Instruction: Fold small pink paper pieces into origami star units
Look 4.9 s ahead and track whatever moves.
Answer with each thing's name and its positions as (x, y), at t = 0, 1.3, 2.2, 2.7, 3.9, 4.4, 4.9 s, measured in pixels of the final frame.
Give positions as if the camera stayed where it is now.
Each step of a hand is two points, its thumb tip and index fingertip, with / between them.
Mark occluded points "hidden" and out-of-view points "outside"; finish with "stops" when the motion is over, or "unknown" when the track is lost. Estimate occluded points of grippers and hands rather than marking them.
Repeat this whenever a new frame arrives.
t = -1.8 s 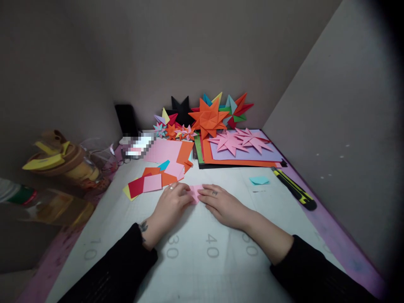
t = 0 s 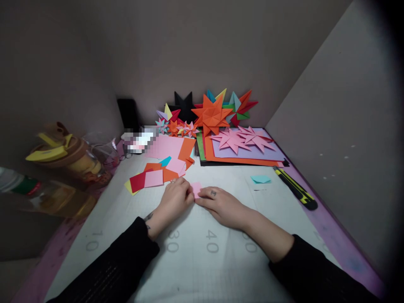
small pink origami paper: (196, 189) (196, 190) (195, 190) (199, 197) (203, 186) (198, 198) (196, 201)
left hand: (190, 193)/(191, 195) (190, 192)/(191, 195) (186, 192)/(188, 192) (197, 196)/(193, 180) (196, 196)/(193, 185) (198, 198)/(195, 180) (196, 196)/(194, 191)
right hand: (205, 205)/(194, 203) (205, 208)/(195, 204) (204, 208)/(196, 199) (208, 197)/(207, 196) (213, 189)/(220, 183) (212, 202)/(207, 203) (209, 201)/(202, 201)

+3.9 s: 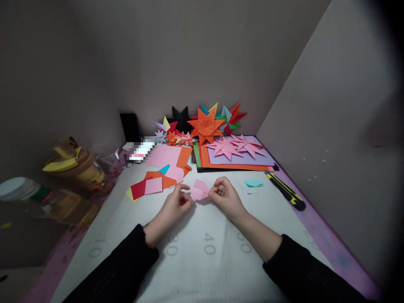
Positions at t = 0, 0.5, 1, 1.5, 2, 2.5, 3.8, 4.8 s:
small pink origami paper: (200, 191) (195, 202) (194, 205) (197, 203) (198, 203) (200, 203) (201, 213) (200, 199)
left hand: (193, 200)/(190, 191) (195, 202)/(192, 185) (193, 200)/(192, 196) (195, 196)/(198, 198) (201, 202)/(199, 203) (197, 202)/(199, 205) (195, 201)/(196, 208) (193, 200)/(196, 192)
right hand: (209, 193)/(215, 187) (208, 206)/(203, 207) (205, 205)/(198, 205) (204, 198)/(206, 199) (206, 200)/(206, 200) (204, 202)/(204, 203) (200, 202)/(204, 210) (204, 195)/(208, 205)

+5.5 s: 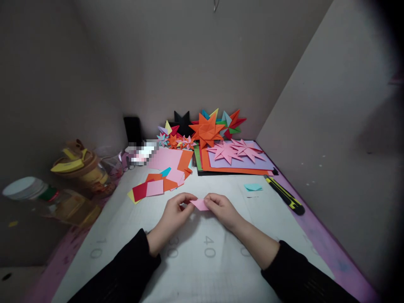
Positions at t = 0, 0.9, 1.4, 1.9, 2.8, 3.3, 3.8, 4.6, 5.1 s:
small pink origami paper: (200, 205) (204, 200) (203, 199) (202, 196) (205, 198) (203, 195) (203, 194) (200, 199) (200, 200)
left hand: (192, 204)/(197, 200) (197, 200)/(197, 200) (196, 203)/(197, 200) (196, 206)/(200, 202) (200, 209)/(201, 208) (198, 207)/(199, 204) (199, 206)/(201, 201) (199, 216)/(204, 210) unknown
right hand: (204, 199)/(206, 208) (212, 204)/(202, 202) (206, 207)/(199, 206) (206, 203)/(205, 202) (206, 207)/(205, 204) (205, 205)/(206, 204) (207, 203)/(205, 203) (207, 202)/(204, 206) (205, 198)/(205, 201)

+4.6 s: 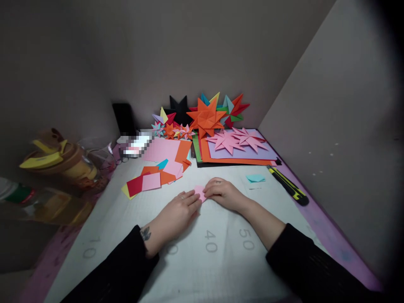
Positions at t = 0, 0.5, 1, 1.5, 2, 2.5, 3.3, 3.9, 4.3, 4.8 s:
right hand: (207, 195)/(204, 199) (205, 191)/(205, 194) (204, 190)/(204, 193) (205, 188)/(205, 191) (204, 186)/(205, 191) (204, 188)/(205, 191) (203, 188)/(204, 191) (208, 183)/(211, 181) (211, 197)/(201, 202) (208, 201)/(200, 203)

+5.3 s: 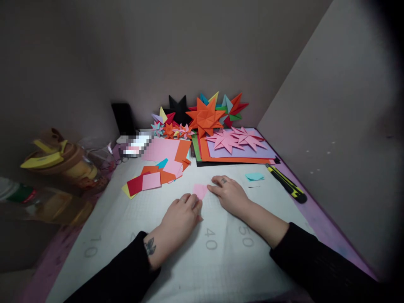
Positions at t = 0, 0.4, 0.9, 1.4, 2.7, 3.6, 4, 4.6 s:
left hand: (199, 217)/(201, 206) (195, 210)/(199, 198) (184, 202)/(194, 195) (184, 198)/(193, 192) (197, 191)/(196, 193) (195, 188)/(195, 192) stops
right hand: (217, 191)/(206, 188) (214, 200)/(199, 195) (212, 200)/(198, 198) (213, 200)/(199, 198) (210, 202)/(200, 203) (209, 202)/(197, 202) (208, 203)/(199, 205) (211, 200)/(198, 200)

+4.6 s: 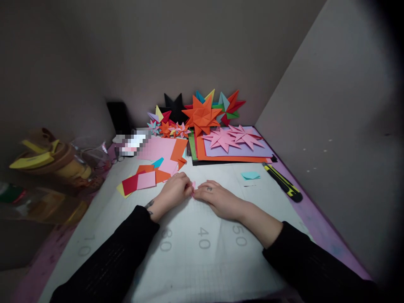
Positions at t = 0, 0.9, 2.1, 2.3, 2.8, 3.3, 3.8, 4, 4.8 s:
left hand: (191, 187)/(189, 190) (185, 182)/(187, 185) (185, 186)/(180, 178) (183, 184)/(179, 178) (185, 184)/(186, 182) (190, 186)/(191, 189) (195, 188)/(191, 177) (199, 195)/(196, 181) (195, 195)/(194, 190)
right hand: (205, 199)/(192, 199) (203, 202)/(193, 205) (199, 210)/(195, 210) (200, 212)/(197, 211) (201, 202)/(198, 199) (204, 190)/(202, 186) (203, 191)/(205, 196) (203, 193)/(204, 198) (201, 193)/(202, 194)

